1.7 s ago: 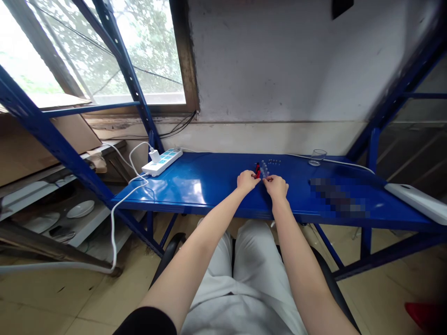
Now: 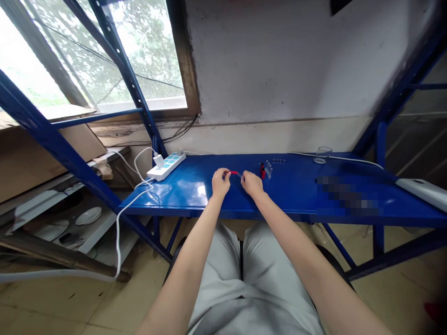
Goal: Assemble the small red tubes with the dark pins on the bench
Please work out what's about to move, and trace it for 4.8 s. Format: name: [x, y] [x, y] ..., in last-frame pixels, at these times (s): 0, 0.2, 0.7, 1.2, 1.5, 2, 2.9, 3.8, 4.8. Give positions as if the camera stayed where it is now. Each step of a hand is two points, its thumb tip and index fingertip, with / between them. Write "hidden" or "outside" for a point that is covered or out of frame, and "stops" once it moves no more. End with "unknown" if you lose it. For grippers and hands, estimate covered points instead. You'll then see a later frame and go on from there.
red tube: [233, 173] [234, 173] [240, 176] [233, 175] [231, 174] [224, 176] [216, 172] stops
left hand: [228, 173]/[230, 173] [229, 172]/[231, 172] [237, 176]/[238, 174] [235, 175]/[234, 175] [236, 176]/[235, 178] [227, 178]/[226, 182] [217, 175]/[215, 177] [218, 176]/[215, 177] [261, 179]/[264, 173]
right hand: [244, 179]/[243, 179] [244, 179]/[243, 179] [244, 178]/[243, 177] [238, 179]/[238, 180] [238, 179]/[237, 179] [238, 180]/[236, 178] [238, 179]/[237, 178] [280, 174]/[278, 174] [268, 179]/[270, 179]

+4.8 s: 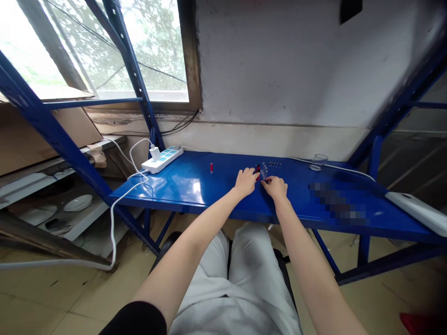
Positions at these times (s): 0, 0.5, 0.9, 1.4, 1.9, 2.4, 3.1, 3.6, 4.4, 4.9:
red tube: [256, 173] [251, 177] [246, 176] [247, 176] [249, 173] [254, 176] [253, 177] [221, 166] [215, 169] [215, 170]
clear vial: [263, 178] [263, 179] [263, 178] [253, 178] [253, 178] hidden hidden hidden hidden hidden
left hand: [255, 180]/[259, 174] [248, 176]/[248, 177] [241, 175]/[240, 176] [241, 176]/[241, 176] [247, 177]/[248, 169] [249, 182]/[253, 173] [250, 176]/[251, 177] [219, 161]/[219, 161] [215, 165]/[216, 165] [217, 166]/[216, 164]
right hand: [263, 181]/[265, 181] [262, 180]/[265, 181] [262, 180]/[263, 182] [257, 180]/[257, 182] [257, 181]/[257, 183] [257, 181]/[258, 182] [252, 181]/[253, 183] [247, 180]/[249, 184] stops

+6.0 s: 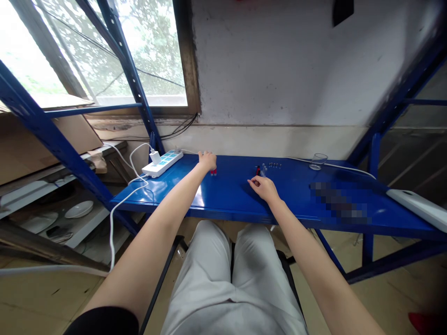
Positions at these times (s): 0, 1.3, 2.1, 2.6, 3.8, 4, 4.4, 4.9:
black tube: hidden [257, 172] [245, 175] [245, 175] [248, 176] [251, 177] stops
clear vial: hidden [264, 176] [263, 175] [251, 176] [251, 180] hidden hidden hidden
left hand: [214, 167]/[215, 165] [256, 176]/[257, 176] [242, 176]/[242, 176] [241, 176]/[241, 175] [243, 177]/[246, 171] [246, 180]/[250, 172] [245, 181]/[249, 172] [247, 184]/[253, 169]
right hand: [249, 181]/[251, 185] [266, 181]/[266, 181] [261, 176]/[264, 180] [253, 181]/[254, 184] stops

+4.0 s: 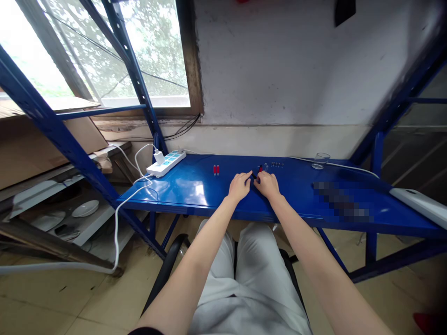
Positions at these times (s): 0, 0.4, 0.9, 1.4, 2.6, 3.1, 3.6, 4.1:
black tube: [254, 176] [255, 176] [256, 174] [257, 174] [251, 177] [255, 177] [227, 166] [223, 169]
left hand: [249, 179]/[253, 171] [248, 180]/[252, 171] [250, 183]/[256, 168] [248, 184]/[257, 168] [247, 179]/[250, 175] [251, 180]/[253, 179] [225, 160]/[227, 162] [221, 163]/[223, 166]

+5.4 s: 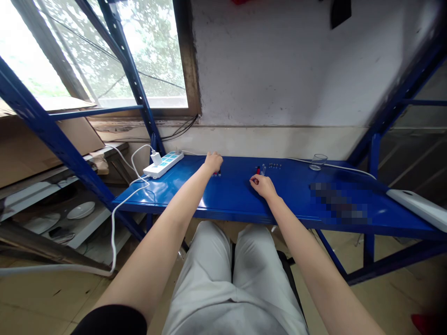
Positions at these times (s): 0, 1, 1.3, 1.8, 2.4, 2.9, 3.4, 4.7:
red tube: [258, 172] [258, 172] [258, 172] [258, 171] [248, 175] [241, 177] stops
clear vial: hidden hidden hidden [264, 172] [263, 172] [262, 173] [262, 173] [249, 176]
left hand: [219, 167]/[221, 167] [239, 169]/[244, 162] [253, 176]/[258, 163] [255, 176]/[261, 169] [247, 175]/[246, 175] [239, 177]/[238, 177] [239, 177]/[239, 177] [236, 176]/[235, 176]
right hand: [252, 181]/[251, 183] [260, 177]/[258, 178] [267, 176]/[265, 176] [265, 179]/[264, 176] [259, 179]/[259, 176] [257, 178]/[259, 175] [257, 179]/[259, 175] [252, 175]/[256, 174]

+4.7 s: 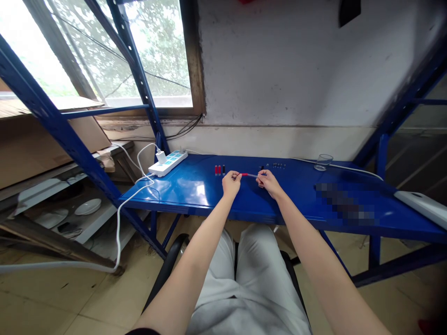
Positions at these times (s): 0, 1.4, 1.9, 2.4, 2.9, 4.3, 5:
red tube: [244, 175] [254, 177] [255, 177] [244, 165] [230, 170] stops
left hand: [240, 175]/[240, 176] [249, 178]/[249, 177] [251, 177]/[251, 177] [242, 161]/[244, 162] [228, 164]/[230, 166] [229, 167]/[229, 166] [259, 174]/[259, 162]
right hand: [257, 174]/[261, 174] [258, 172]/[256, 173] [257, 172]/[255, 174] [258, 172]/[256, 175] [256, 175]/[254, 178] [255, 176]/[253, 178] [282, 169]/[276, 172]

